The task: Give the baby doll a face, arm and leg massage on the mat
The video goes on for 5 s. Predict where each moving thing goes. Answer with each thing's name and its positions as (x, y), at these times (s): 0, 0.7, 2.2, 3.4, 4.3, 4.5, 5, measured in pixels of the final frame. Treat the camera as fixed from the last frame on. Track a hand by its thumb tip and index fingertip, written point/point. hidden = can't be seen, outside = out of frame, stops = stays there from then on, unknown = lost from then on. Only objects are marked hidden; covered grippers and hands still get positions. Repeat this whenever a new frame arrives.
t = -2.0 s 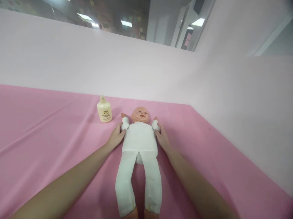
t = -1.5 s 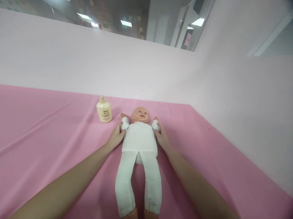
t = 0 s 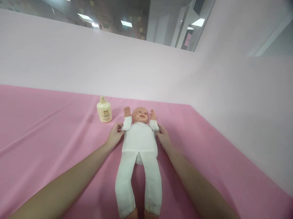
right hand: (157, 132)/(155, 124) (157, 133)/(156, 130) (157, 130)/(155, 127) stops

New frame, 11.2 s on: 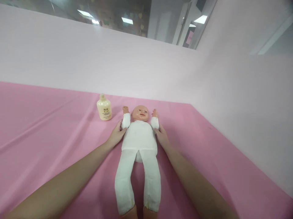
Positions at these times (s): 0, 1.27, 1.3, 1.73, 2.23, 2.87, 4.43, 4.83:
left hand: (128, 127)/(126, 119) (128, 128)/(126, 119) (128, 128)/(126, 119) (128, 128)/(126, 119) (127, 128)/(126, 123) (127, 130)/(124, 129) (127, 127)/(125, 125) (127, 126)/(124, 125)

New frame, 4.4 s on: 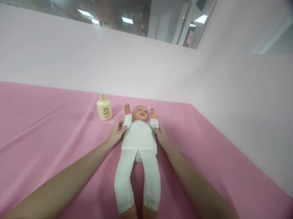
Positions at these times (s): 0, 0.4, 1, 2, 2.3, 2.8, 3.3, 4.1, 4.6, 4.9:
left hand: (127, 126)/(125, 125) (127, 126)/(124, 125) (127, 126)/(124, 125) (127, 126)/(124, 125) (127, 126)/(124, 125) (125, 131)/(123, 129) (125, 131)/(121, 130) (125, 126)/(123, 122) (125, 128)/(124, 120) (126, 128)/(125, 120)
right hand: (156, 128)/(154, 126) (156, 128)/(154, 126) (155, 129)/(154, 126) (155, 130)/(154, 126) (155, 129)/(154, 127) (155, 131)/(153, 128) (155, 132)/(155, 130) (156, 127)/(159, 121) (156, 128)/(157, 124) (157, 128)/(156, 125)

